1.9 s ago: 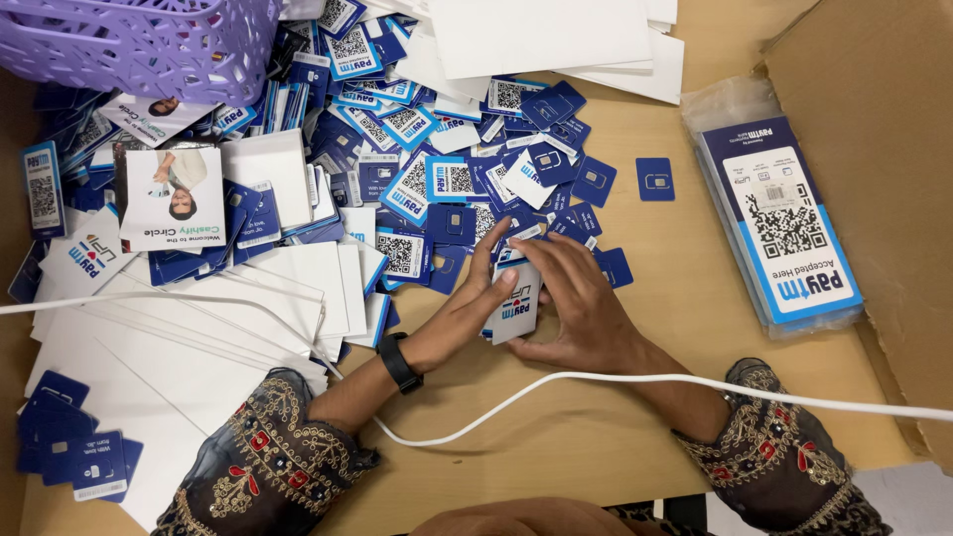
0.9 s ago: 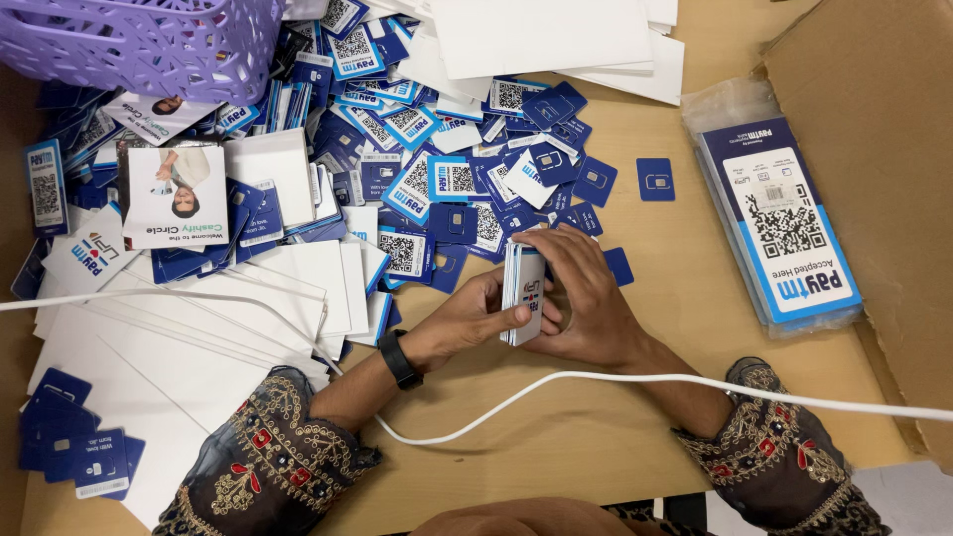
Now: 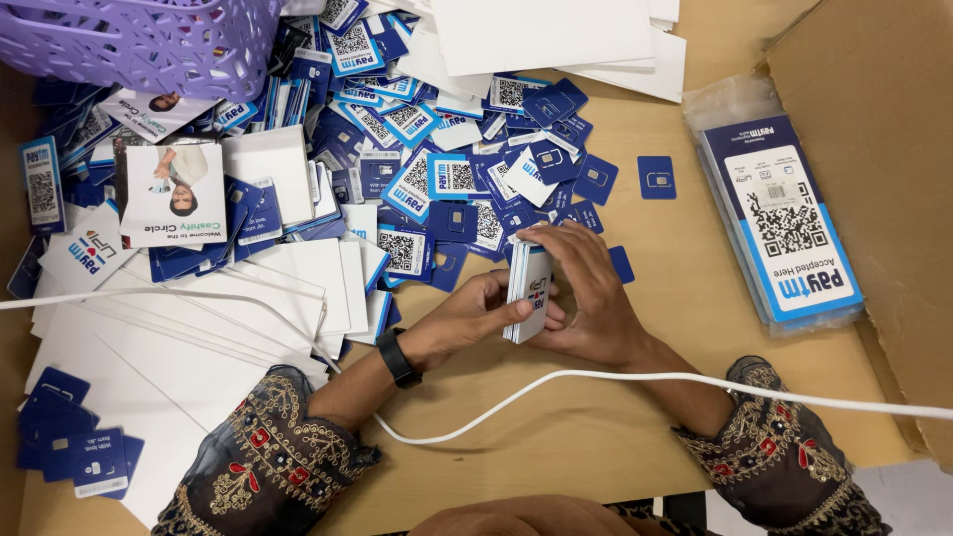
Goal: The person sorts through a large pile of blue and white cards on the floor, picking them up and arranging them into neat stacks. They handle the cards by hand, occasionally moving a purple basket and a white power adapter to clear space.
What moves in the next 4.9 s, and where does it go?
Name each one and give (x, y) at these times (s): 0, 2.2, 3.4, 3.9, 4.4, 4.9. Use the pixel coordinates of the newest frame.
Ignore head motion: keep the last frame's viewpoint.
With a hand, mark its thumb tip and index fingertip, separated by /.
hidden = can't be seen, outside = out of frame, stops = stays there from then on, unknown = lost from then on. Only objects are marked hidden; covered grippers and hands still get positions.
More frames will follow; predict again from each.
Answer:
stack of white Paytm UPI cards: (527, 290) outside outside hidden hidden hidden
left hand: (530, 304)/(552, 289) outside (133, 9)/outside unknown
right hand: (513, 336)/(526, 239) (547, 290)/(585, 205) (556, 286)/(582, 207) (553, 284)/(572, 211) (560, 279)/(573, 215) (553, 281)/(564, 229)

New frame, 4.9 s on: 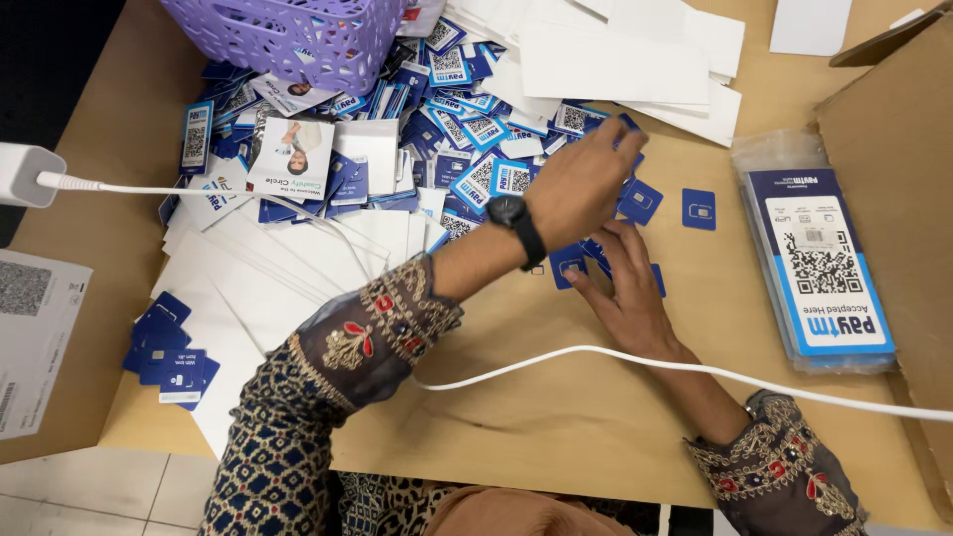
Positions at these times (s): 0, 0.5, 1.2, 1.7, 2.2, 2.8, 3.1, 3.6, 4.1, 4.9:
stack of long white sheets: (253, 313) (253, 313) (291, 333) (283, 319) (256, 297) (275, 300) (288, 302) (323, 311) (349, 314) (628, 178)
small bunch of blue SIM cards: (168, 351) (168, 351) (114, 298) (129, 326) (105, 311) (105, 306) (111, 302) (156, 303) (144, 308) (510, 123)
left hand: (614, 188)/(640, 137) (453, 333)/(461, 326) (251, 400)/(240, 263) (252, 396)/(162, 291) (288, 361)/(165, 284) (292, 361)/(170, 280) (293, 352)/(168, 277) (245, 321)/(189, 266) (211, 328)/(182, 271) (520, 148)/(498, 100)
right hand: (567, 274)/(584, 228) (543, 293)/(543, 262) (342, 325)/(313, 292) (293, 409)/(259, 373) (275, 348)/(253, 260) (258, 309)/(259, 253) (270, 304)/(280, 260) (315, 302)/(322, 274) (362, 310)/(353, 278) (634, 196)/(629, 171)

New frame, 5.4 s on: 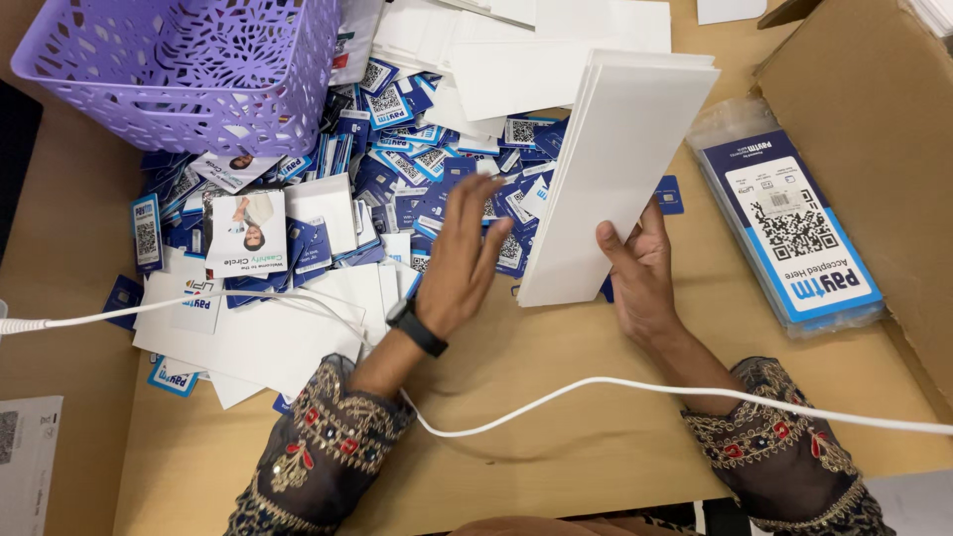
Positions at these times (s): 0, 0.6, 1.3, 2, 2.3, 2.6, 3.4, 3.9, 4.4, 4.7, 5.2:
stack of long white sheets: (610, 179) (539, 210) (549, 221) (495, 182) (579, 130) (873, 43) hidden hidden hidden hidden hidden
small white Paytm card: (540, 204) (540, 204) (540, 204) (540, 204) (540, 204) (540, 204) (540, 204) (531, 194) (589, 222) (594, 221) (554, 252)
left hand: (512, 227)/(494, 178) (488, 284)/(486, 255) (489, 281)/(485, 246) (489, 269)/(482, 245) (488, 260)/(504, 243) (488, 265)/(502, 249) stops
right hand: (599, 226)/(615, 179) (540, 274)/(557, 212) (529, 277)/(542, 226) (530, 294)/(529, 240) (584, 238)/(583, 189) (851, 85)/(854, 65) (570, 267)/(569, 217) (520, 188)/(519, 144) (582, 208)/(584, 176) (579, 234)/(612, 178) (573, 248)/(574, 221)

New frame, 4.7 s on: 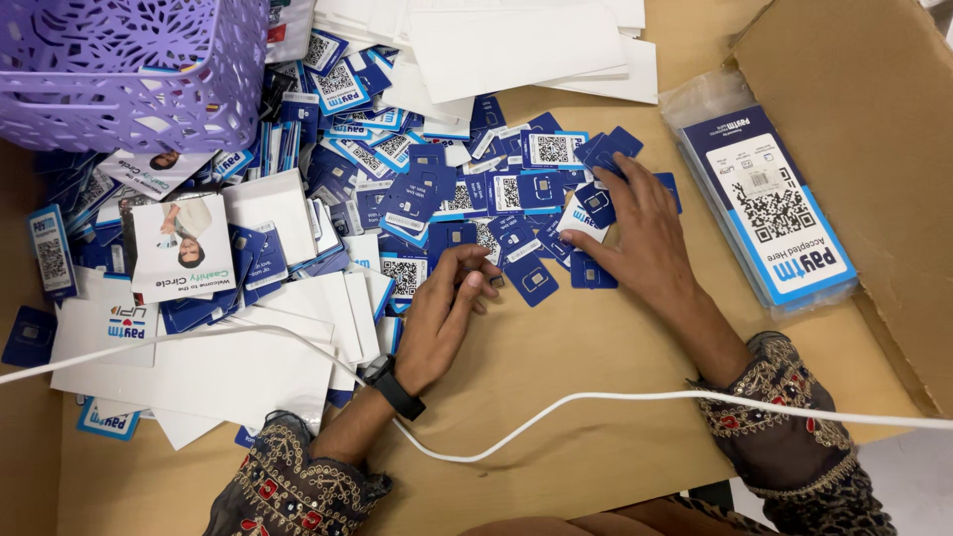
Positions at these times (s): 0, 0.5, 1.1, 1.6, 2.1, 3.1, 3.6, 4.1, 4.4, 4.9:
stack of blue SIM cards: hidden (572, 233) (550, 245) (529, 279) (509, 261) (513, 272) (512, 291) (495, 280) stops
small white Paytm card: (582, 219) (544, 254) (526, 280) (526, 280) (526, 280) hidden hidden (525, 273) (529, 268) (530, 281)
left hand: (476, 271)/(484, 253) (476, 274)/(486, 256) (491, 281)/(485, 252) (490, 289)/(492, 264) (470, 273)/(468, 272) (488, 288)/(496, 278) (517, 331)/(513, 255) (510, 308)/(501, 259) (504, 299)/(494, 257) (503, 296)/(492, 256)
right hand: (567, 233)/(599, 173) (564, 249)/(563, 221) (550, 260)/(549, 223) (524, 293)/(519, 261) (538, 270)/(536, 253) (531, 271)/(518, 248) (528, 290)/(526, 294) (527, 273)/(527, 207) (528, 280)/(532, 212) (522, 295)/(517, 244)

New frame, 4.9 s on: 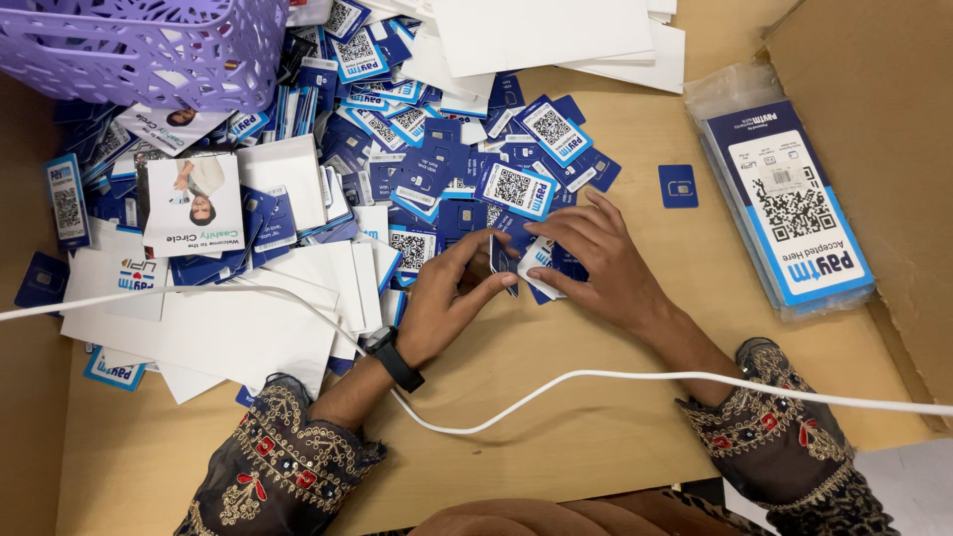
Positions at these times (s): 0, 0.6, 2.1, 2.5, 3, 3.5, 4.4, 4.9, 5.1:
stack of blue SIM cards: (502, 261) (494, 255) (488, 248) (508, 267) (510, 282) (493, 259) (501, 266) stops
small white Paytm card: (541, 265) (570, 240) hidden hidden hidden hidden (607, 207) stops
left hand: (513, 278)/(504, 237) (506, 266)/(495, 229) (504, 268)/(490, 224) (518, 290)/(510, 239) (517, 289)/(511, 246) (508, 270)/(502, 230) (516, 287)/(511, 235) stops
right hand: (531, 279)/(530, 227) (566, 266)/(540, 209) (543, 262)/(560, 212) (522, 296)/(517, 258) (522, 316)/(508, 253) (551, 258)/(559, 216) (544, 277)/(543, 233) (530, 281)/(525, 256) (530, 281)/(522, 256)

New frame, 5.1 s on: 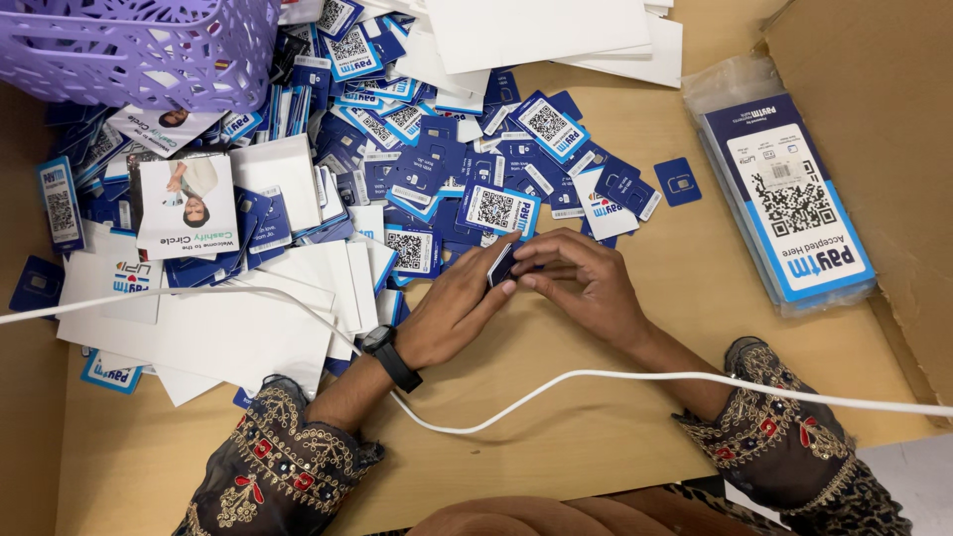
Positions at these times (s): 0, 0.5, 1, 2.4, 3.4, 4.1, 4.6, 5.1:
stack of blue SIM cards: (503, 264) (471, 242) (468, 239) (487, 250) (484, 249) (510, 271) (485, 254) (482, 251)
small white Paytm card: (605, 205) hidden hidden (598, 201) hidden hidden (563, 251) (556, 255)
blue SIM card with barcode: (628, 191) (628, 191) (628, 191) (617, 177) (559, 252) hidden hidden hidden
left hand: (507, 281)/(512, 229) (472, 244)/(487, 218) (468, 241)/(482, 215) (488, 254)/(502, 241) (483, 252)/(491, 226) (508, 279)/(518, 255) (479, 248)/(493, 229) (475, 246)/(492, 225)
right hand: (527, 279)/(519, 254) (537, 257)/(542, 198) (532, 273)/(539, 222) (580, 219)/(602, 179) (544, 270)/(543, 217) (528, 281)/(523, 266) (534, 266)/(544, 208) (538, 268)/(542, 217)

